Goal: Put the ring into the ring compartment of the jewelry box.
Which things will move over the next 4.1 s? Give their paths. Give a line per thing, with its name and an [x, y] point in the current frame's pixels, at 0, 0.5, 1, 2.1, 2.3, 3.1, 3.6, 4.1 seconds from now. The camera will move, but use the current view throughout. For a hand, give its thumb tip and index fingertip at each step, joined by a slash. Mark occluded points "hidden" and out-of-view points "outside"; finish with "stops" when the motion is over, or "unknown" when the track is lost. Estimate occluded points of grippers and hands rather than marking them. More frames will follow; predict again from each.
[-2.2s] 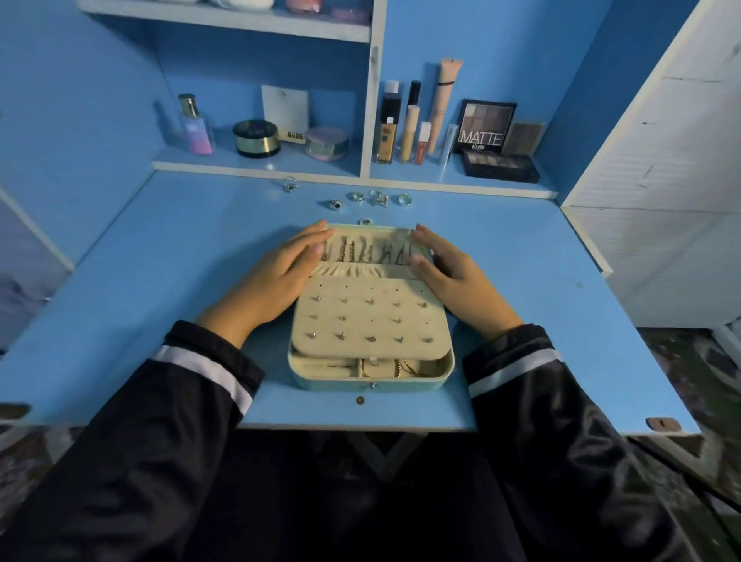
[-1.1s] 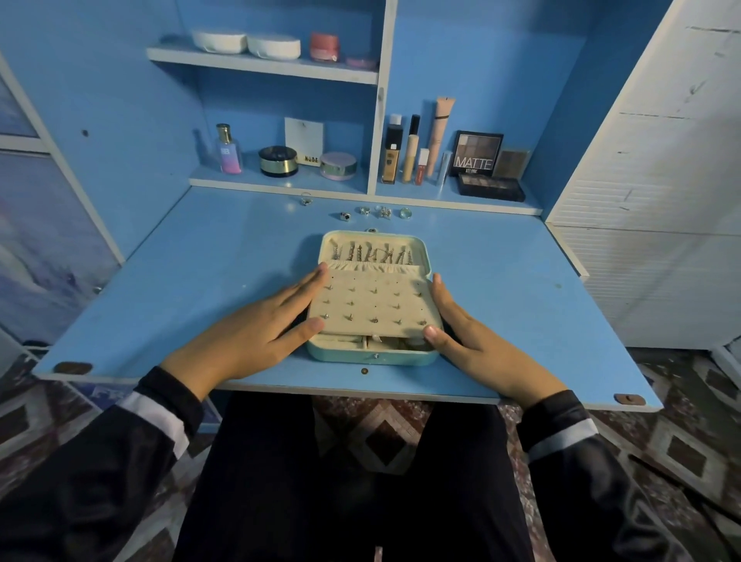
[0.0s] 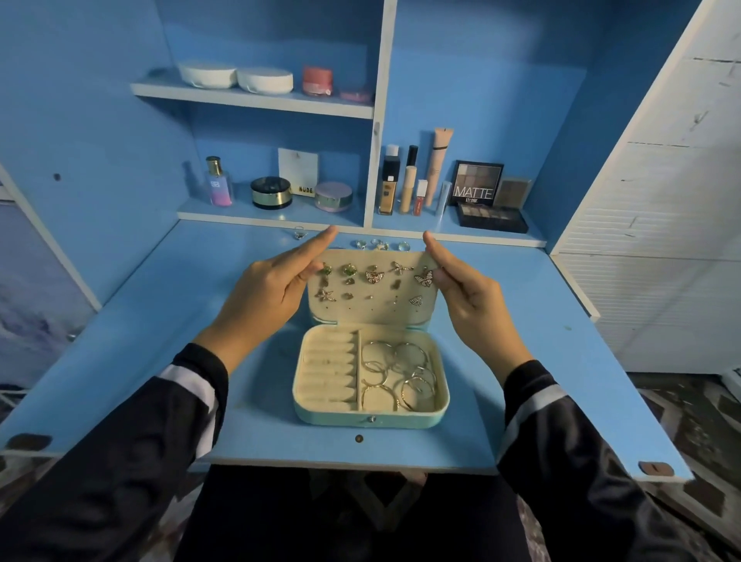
silver playing card ring: [340, 251] [340, 251] [340, 251] [340, 251] [339, 249] [335, 242] [328, 240] [318, 292]
black eight-ball ring: [402, 246] [402, 246] [402, 246] [402, 246] [402, 246] [413, 247] [415, 246] [409, 277]
left hand: [316, 260]/[327, 226] [325, 254]/[342, 240] [324, 268]/[344, 262] [336, 252]/[343, 247] [335, 260]/[343, 253] [331, 249]/[336, 238] [326, 246]/[328, 238] [311, 304]/[315, 285]
right hand: [439, 276]/[431, 236] [419, 270]/[407, 245] [415, 283]/[402, 267] [408, 254]/[404, 245] [406, 257]/[406, 253] [415, 249]/[414, 246] [421, 248]/[418, 240] [415, 281]/[413, 269]

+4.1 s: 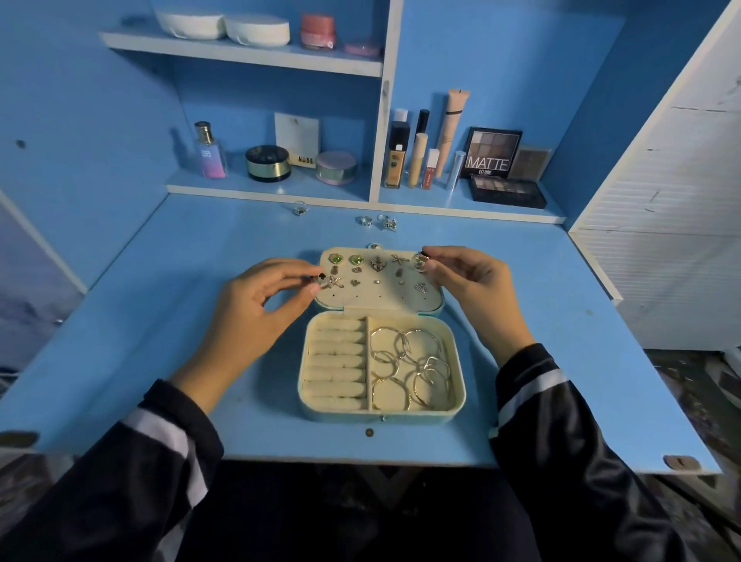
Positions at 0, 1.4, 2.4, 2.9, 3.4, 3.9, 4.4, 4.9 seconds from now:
silver playing card ring: [323, 278] [331, 327] stops
black eight-ball ring: [421, 260] [407, 275] [350, 334] stops
left hand: [315, 290]/[319, 270] [324, 330]/[335, 321] [320, 276]/[323, 250] [320, 277]/[323, 250] [321, 277]/[323, 250] [319, 270]/[323, 249] [299, 220]/[302, 208] [303, 214]/[307, 199]
right hand: [428, 265]/[426, 251] [417, 281]/[413, 266] [361, 336]/[351, 322] [355, 336]/[344, 326] [355, 339]/[347, 330] [366, 324]/[355, 313] [406, 231]/[400, 221] [398, 232]/[389, 217]

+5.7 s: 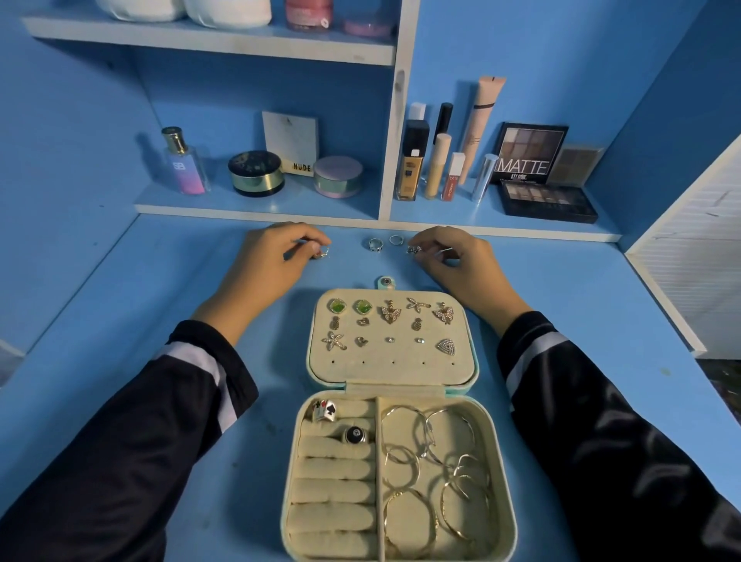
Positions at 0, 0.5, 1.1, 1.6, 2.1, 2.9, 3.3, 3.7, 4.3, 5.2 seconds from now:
chunky ornate silver ring: [322, 250] [325, 248] [327, 250] [329, 250] [316, 331] [311, 463] [313, 463] [313, 457] stops
silver spider ring: [413, 249] [417, 246] [415, 247] [422, 245] [426, 296] [404, 383] [399, 387] [398, 387] [350, 469] [346, 483]
left hand: [311, 242]/[323, 243] [326, 257]/[326, 241] [324, 255]/[329, 242] [329, 261]/[327, 242] [318, 348]/[320, 324] [309, 481]/[318, 439] [308, 483]/[324, 449] [306, 480]/[319, 442] [295, 402]/[308, 354] [301, 406]/[317, 355]
right hand: [422, 254]/[412, 246] [421, 257]/[418, 242] [422, 253]/[419, 240] [430, 251]/[426, 237] [435, 308]/[433, 289] [417, 398]/[412, 372] [414, 403]/[406, 376] [413, 404]/[405, 377] [367, 480]/[353, 457] [356, 488]/[343, 473]

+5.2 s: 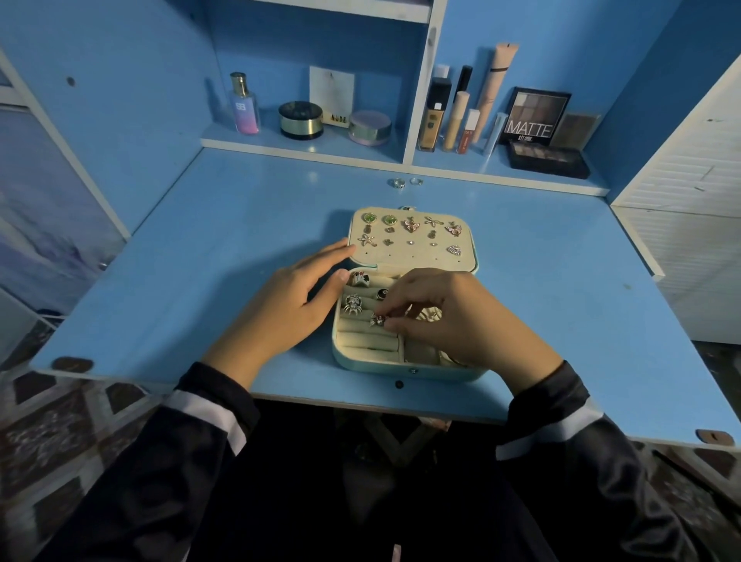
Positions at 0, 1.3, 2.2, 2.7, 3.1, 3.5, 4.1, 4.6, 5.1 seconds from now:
wide silver band ring: [397, 183] [397, 183] [395, 182] [388, 184] [380, 172] [366, 179] [362, 271] [360, 329] [358, 328]
thin silver ring: [417, 181] [417, 181] [425, 178] [429, 177] [439, 175] [460, 186] [446, 220] [426, 248] [424, 255]
left hand: [345, 273]/[357, 242] [395, 181]/[403, 173] [391, 178]/[393, 179] [387, 177]/[392, 179] [379, 166]/[383, 160] [362, 178]/[363, 171] [356, 271]/[360, 261] [357, 328]/[365, 322] [352, 325]/[362, 317]
right hand: [384, 323]/[375, 312] [435, 187]/[425, 178] [432, 182]/[430, 180] [434, 182]/[427, 174] [443, 180]/[439, 169] [463, 188]/[465, 179] [455, 224]/[456, 213] [436, 256]/[437, 243] [433, 262]/[434, 250]

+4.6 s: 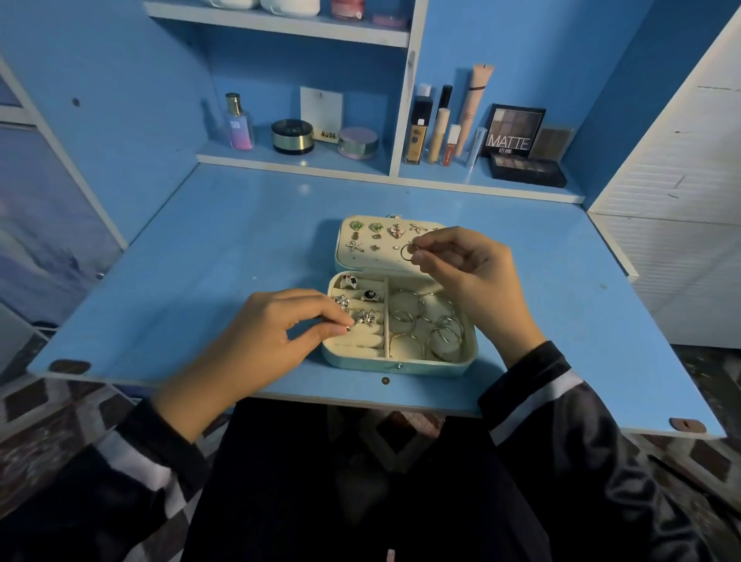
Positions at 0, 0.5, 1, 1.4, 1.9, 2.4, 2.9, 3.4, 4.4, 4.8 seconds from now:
thin silver ring: [409, 251] [406, 258] [401, 261] [402, 262] [400, 271] [378, 307] [366, 341] stops
left hand: [343, 326]/[351, 321] [338, 323]/[348, 316] [338, 329]/[350, 321] [334, 330]/[348, 324] [337, 331]/[341, 330] [337, 282]/[344, 259] [334, 279]/[343, 247] [333, 279]/[342, 247] [332, 258]/[336, 232] [348, 228]/[347, 207]
right hand: [417, 258]/[418, 245] [415, 263]/[415, 252] [410, 265]/[410, 254] [411, 268]/[411, 257] [411, 278]/[409, 266] [388, 310]/[382, 299] [375, 344]/[369, 332] [374, 345]/[368, 338] [454, 254]/[454, 240] [442, 235]/[444, 223]

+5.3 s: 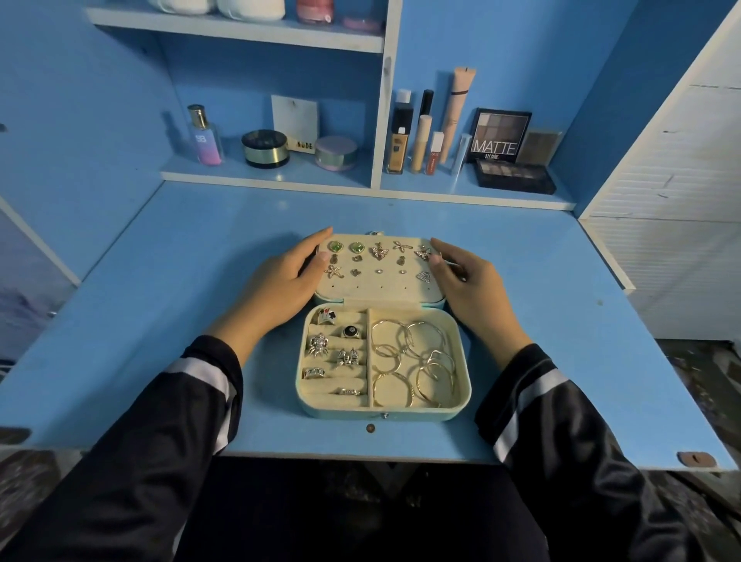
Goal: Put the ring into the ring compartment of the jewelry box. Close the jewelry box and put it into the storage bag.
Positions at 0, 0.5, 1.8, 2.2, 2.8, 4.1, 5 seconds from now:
mint green jewelry box: [382, 330] [384, 316] [384, 273] [386, 288] [386, 307] [389, 231] [390, 230]
left hand: [325, 250]/[331, 226] [325, 224]/[328, 190] [323, 174]/[332, 156] [319, 222]/[332, 194] [318, 308]/[331, 267] [353, 261]/[347, 215] [346, 261]/[342, 218]
right hand: [431, 255]/[430, 240] [443, 230]/[440, 210] [455, 182]/[451, 169] [463, 232]/[459, 200] [448, 324]/[453, 275] [433, 259]/[436, 217] [433, 261]/[436, 227]

